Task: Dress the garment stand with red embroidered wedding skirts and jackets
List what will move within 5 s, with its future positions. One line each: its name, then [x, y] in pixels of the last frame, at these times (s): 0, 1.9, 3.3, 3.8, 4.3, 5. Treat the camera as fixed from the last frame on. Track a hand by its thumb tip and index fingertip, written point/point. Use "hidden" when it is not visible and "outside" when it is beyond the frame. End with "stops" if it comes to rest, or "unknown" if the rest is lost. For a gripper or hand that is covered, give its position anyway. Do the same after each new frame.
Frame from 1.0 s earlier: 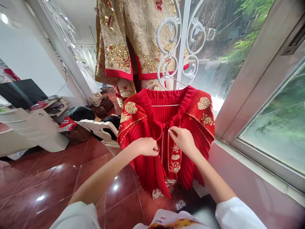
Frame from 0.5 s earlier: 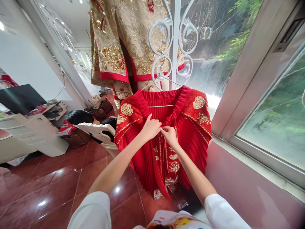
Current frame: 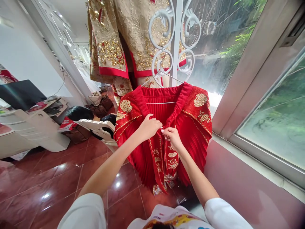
red pleated skirt with gold medallions: [163, 134] [161, 162] hidden [236, 203] [236, 203] hidden
white wire hanger: [161, 92] [161, 92] [161, 92] [161, 92] [161, 92] [169, 66]
red and black hanger: hidden hidden [169, 134] [169, 134] [169, 135] [183, 134]
left hand: [159, 126]/[159, 129] [133, 137]/[139, 137] [173, 146]/[172, 151] [172, 143]/[173, 149] [158, 144]/[155, 146] [161, 131]/[154, 129]
right hand: [161, 130]/[164, 135] [198, 126]/[195, 127] unknown

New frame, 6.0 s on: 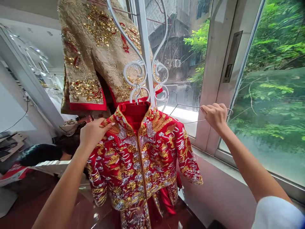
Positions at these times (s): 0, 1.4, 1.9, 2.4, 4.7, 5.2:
white wire hanger: [191, 114] [184, 123] stops
red embroidered jacket: [141, 156] [147, 157] [145, 155] [145, 148] hidden outside
red skirt with silver and gold embroidered panels: [145, 213] [156, 224] [156, 224] [156, 224] [157, 166] [145, 161]
left hand: [113, 122]/[105, 120] [139, 138]/[141, 129] [132, 138]/[130, 137] [122, 146]/[104, 136] [137, 145]/[137, 141] [124, 157]/[130, 160]
right hand: [202, 108]/[204, 113] [145, 134]/[143, 129] [156, 176]/[152, 177] [165, 167]/[166, 163] unknown

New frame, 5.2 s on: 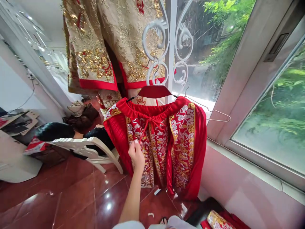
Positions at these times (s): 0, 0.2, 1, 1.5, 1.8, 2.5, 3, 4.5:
red skirt with silver and gold embroidered panels: [157, 146] [152, 141] [157, 156] [156, 144] [157, 144] [161, 152] [162, 152] [165, 156]
left hand: [138, 141]/[142, 144] [148, 173]/[151, 178] [157, 133]/[161, 122] [158, 172]/[156, 167] [156, 178]/[169, 176] [152, 134]/[156, 134] [154, 134]/[158, 134] [140, 120]/[134, 109]

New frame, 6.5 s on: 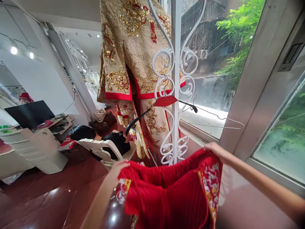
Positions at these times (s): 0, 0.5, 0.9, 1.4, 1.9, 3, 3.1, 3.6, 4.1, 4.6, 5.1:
red skirt with silver and gold embroidered panels: [169, 191] [161, 176] [158, 156] [158, 166] [166, 164] [169, 157] [170, 156] [151, 158] [151, 157] [158, 158] [166, 157]
right hand: [205, 150]/[208, 153] [197, 106]/[192, 115] [198, 110]/[198, 115] [196, 113]/[196, 121] [209, 131]/[207, 127] unknown

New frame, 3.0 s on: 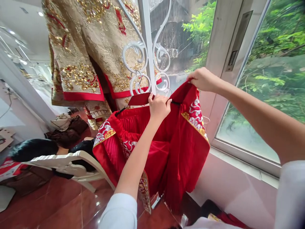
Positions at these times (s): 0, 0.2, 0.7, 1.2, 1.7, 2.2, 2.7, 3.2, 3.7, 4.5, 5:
red skirt with silver and gold embroidered panels: [153, 153] [153, 152] [134, 159] [135, 158] [142, 157] [149, 155] [150, 162] [150, 161] [147, 162] [150, 153] [160, 153]
red and black hanger: [142, 99] [141, 99] [137, 100] [136, 100] [141, 99] [141, 99] [139, 99] [136, 100] [135, 100] [141, 99] [146, 98]
left hand: [170, 100]/[170, 100] [167, 100]/[170, 94] [160, 107]/[166, 107] [160, 108]/[167, 108] [103, 118]/[103, 129] [107, 116]/[103, 126] [107, 117]/[97, 119] [108, 121]/[107, 132] [107, 107]/[94, 120] [132, 106]/[124, 112] [136, 108]/[132, 113]

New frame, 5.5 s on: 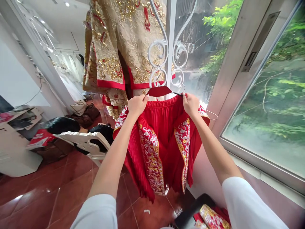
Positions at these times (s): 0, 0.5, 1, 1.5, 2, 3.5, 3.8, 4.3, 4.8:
red skirt with silver and gold embroidered panels: [161, 140] [154, 142] [156, 138] [154, 135] [155, 132] [156, 129] [155, 128] [156, 126] [155, 125]
left hand: [148, 96]/[143, 102] [148, 109]/[141, 96] [133, 145]/[126, 138] [131, 149]/[134, 149] [148, 155]/[143, 154] [172, 149]/[170, 147] [175, 154]/[178, 160] [170, 151]/[169, 146] [167, 152]/[168, 154]
right hand: [184, 94]/[182, 100] [175, 105]/[177, 102] [176, 109]/[180, 98] [147, 142]/[148, 136] [157, 148]/[156, 152] [174, 148]/[172, 154] [176, 148]/[177, 154] [172, 151]/[175, 156] [169, 155]/[176, 159]

